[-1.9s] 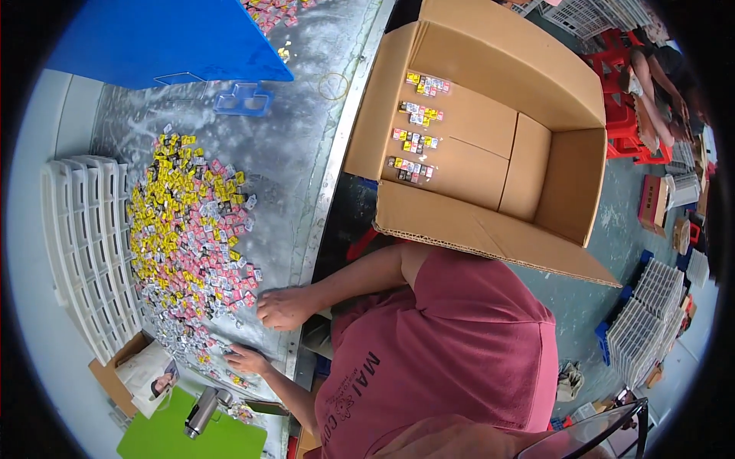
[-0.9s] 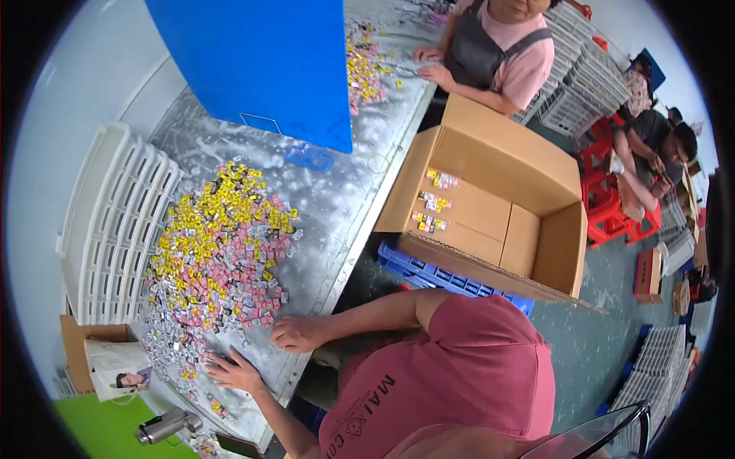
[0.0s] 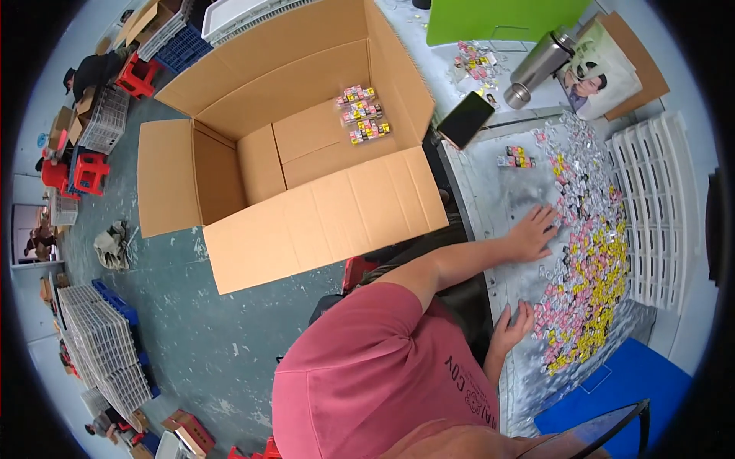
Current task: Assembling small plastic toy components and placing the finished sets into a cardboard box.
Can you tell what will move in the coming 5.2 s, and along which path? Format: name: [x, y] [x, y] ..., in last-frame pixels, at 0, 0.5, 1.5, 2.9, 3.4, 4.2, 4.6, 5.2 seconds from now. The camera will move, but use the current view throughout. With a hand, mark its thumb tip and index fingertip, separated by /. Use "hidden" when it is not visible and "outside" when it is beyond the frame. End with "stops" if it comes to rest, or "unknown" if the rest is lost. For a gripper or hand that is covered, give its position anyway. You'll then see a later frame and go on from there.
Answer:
left hand: [548, 255]/[555, 226] [558, 261]/[560, 238] [522, 297]/[534, 294] [519, 278]/[540, 268] [506, 285]/[528, 277] [508, 272]/[521, 268] [508, 271]/[522, 269] [517, 228]/[530, 219]
right hand: [510, 308]/[519, 302] [512, 315]/[530, 305] [485, 305]/[480, 296] [539, 323]/[567, 328] [515, 296]/[538, 284] [519, 288]/[532, 280] [516, 299]/[531, 292] [517, 298]/[526, 296]

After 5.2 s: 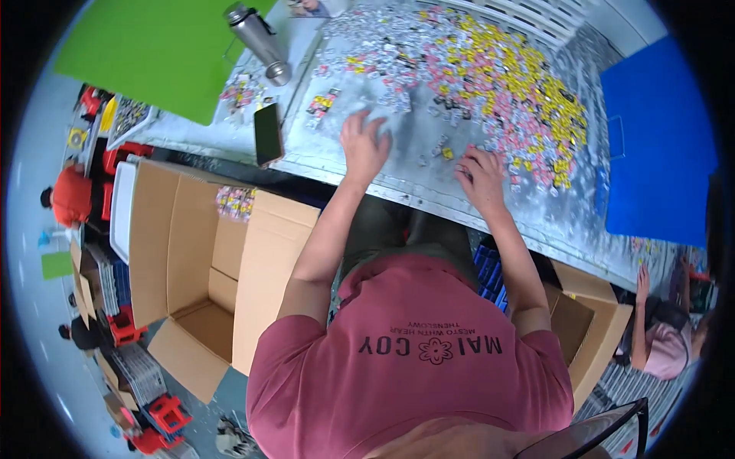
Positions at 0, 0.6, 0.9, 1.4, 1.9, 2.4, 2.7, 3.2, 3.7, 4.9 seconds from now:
short strip of grey, yellow and black toy pieces: hidden hidden hidden hidden hidden hidden hidden [445, 152] [437, 154] [430, 183]
left hand: [386, 138]/[384, 121] [420, 172]/[419, 141] [431, 169]/[433, 141] [421, 163]/[421, 148] [400, 150]/[399, 136] [424, 157]/[432, 151] [427, 158]/[435, 149] [435, 159]/[436, 146] [429, 159]/[434, 146] [429, 209]/[429, 197]
right hand: [457, 175]/[460, 165] [553, 153]/[561, 149] [594, 193]/[596, 199] [592, 177]/[595, 180] [442, 185]/[445, 182] [446, 105]/[445, 102] [445, 109]/[440, 104] [456, 157]/[449, 147] [442, 163]/[441, 151] [433, 190]/[431, 176]

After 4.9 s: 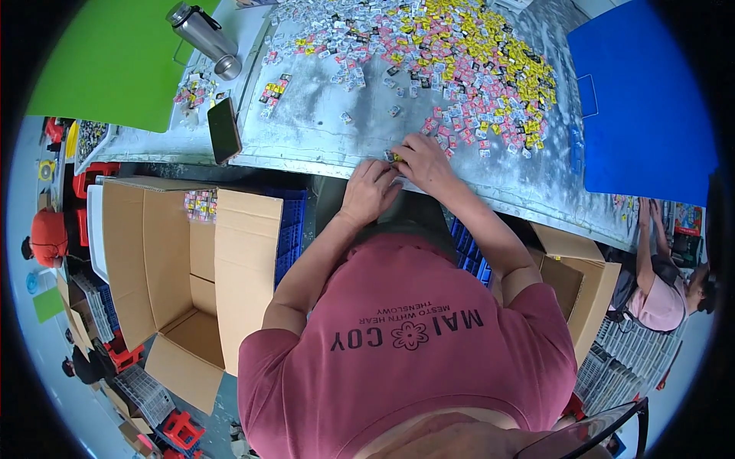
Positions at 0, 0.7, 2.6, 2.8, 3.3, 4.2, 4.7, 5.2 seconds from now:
left hand: [396, 184]/[395, 172] [386, 165]/[389, 155] [362, 112]/[352, 90] [351, 127]/[344, 107] [364, 127]/[365, 111] [382, 128]/[382, 113] stops
right hand: [399, 165]/[395, 151] [402, 165]/[399, 146] [392, 102]/[387, 86] [385, 109]/[382, 97] [403, 120]/[397, 107] [424, 110]/[419, 101] [395, 85]/[389, 78] [405, 114]/[401, 104]

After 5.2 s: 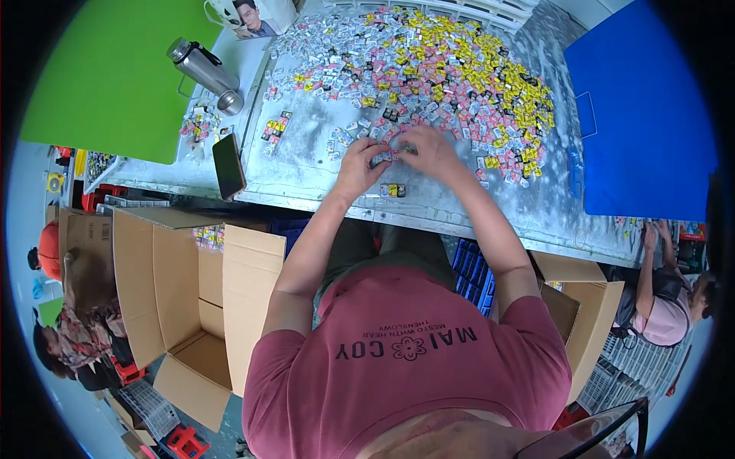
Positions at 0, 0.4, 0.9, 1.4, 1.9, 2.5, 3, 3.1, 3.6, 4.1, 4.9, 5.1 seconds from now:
long strip of multicolored toy pieces: [385, 156] [394, 155] [399, 155] [400, 155] [400, 155] [400, 155] [404, 154] [403, 154] [402, 155] [403, 157] [392, 201] [392, 200]
small black toy piece: hidden hidden hidden [411, 76] [442, 147] [436, 157] [428, 156] [427, 157] hidden hidden hidden hidden
left hand: [387, 164]/[388, 148] [387, 164]/[388, 149] [386, 163]/[388, 148] [389, 167]/[389, 150] [386, 166]/[386, 149] [388, 168]/[388, 150] [388, 167]/[389, 148] [388, 166]/[389, 147] [387, 165]/[389, 148] [388, 165]/[390, 149] [377, 208]/[378, 193] [377, 209]/[378, 194]
right hand: [404, 149]/[401, 139] [392, 118]/[399, 112] [415, 161]/[415, 150] [411, 78]/[409, 71] [437, 151]/[435, 137] [431, 166]/[428, 146] [421, 164]/[414, 143] [419, 164]/[412, 144] [417, 164]/[411, 146] [417, 166]/[411, 149] [406, 206]/[403, 192] [407, 206]/[405, 191]

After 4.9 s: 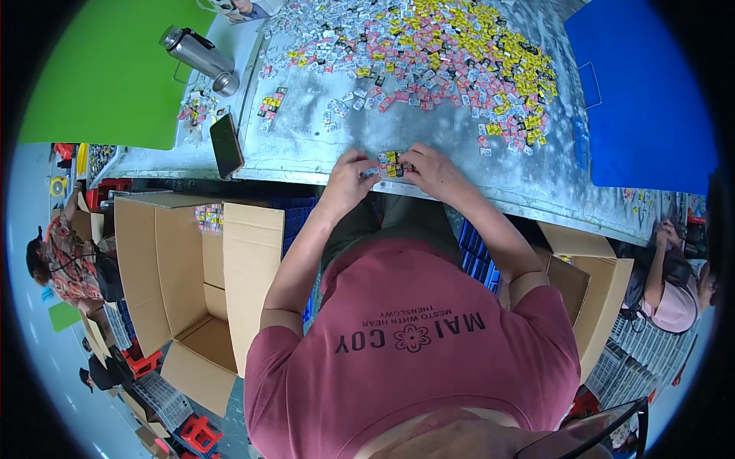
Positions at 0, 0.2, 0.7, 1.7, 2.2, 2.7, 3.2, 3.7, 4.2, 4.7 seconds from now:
left hand: [376, 179]/[377, 164] [377, 180]/[377, 165] [376, 178]/[372, 170] [391, 203]/[386, 170] [395, 203]/[389, 167] [393, 205]/[388, 169] [391, 206]/[387, 171] [389, 209]/[385, 171] [395, 208]/[388, 166] [398, 207]/[392, 165]
right hand: [407, 176]/[403, 162] [408, 176]/[405, 161] [409, 176]/[405, 160] [412, 174]/[411, 166] [410, 175]/[408, 165] [402, 177]/[396, 164] [398, 184]/[391, 154] [396, 196]/[391, 155] [411, 187]/[409, 143] [416, 186]/[412, 162]

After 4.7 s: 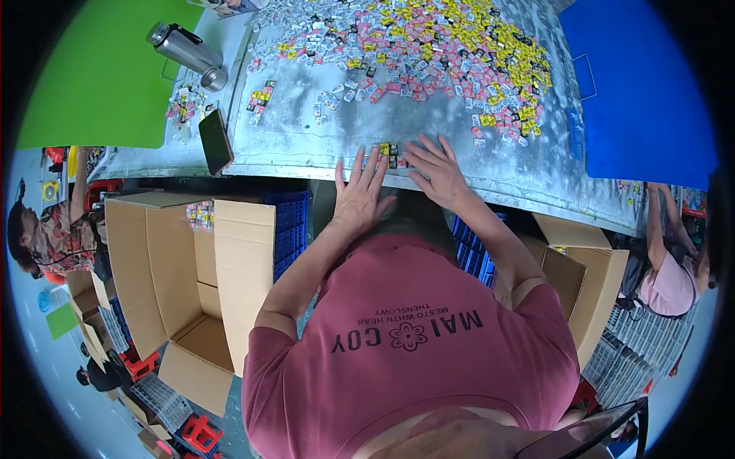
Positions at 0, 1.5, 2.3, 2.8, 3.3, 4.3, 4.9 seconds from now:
long strip of multicolored toy pieces: [393, 162] [395, 164] [262, 98] [257, 100] stops
left hand: [390, 200]/[383, 158] [389, 176]/[394, 142] [270, 104]/[249, 92] [269, 111]/[254, 91] [384, 147]/[379, 115] [324, 129]/[320, 117] [341, 136]/[339, 121]
right hand: [408, 179]/[403, 155] [561, 140]/[566, 141] [534, 163]/[552, 157] [535, 172]/[546, 164] [524, 158]/[524, 144] [409, 118]/[410, 103] [372, 90]/[361, 80]

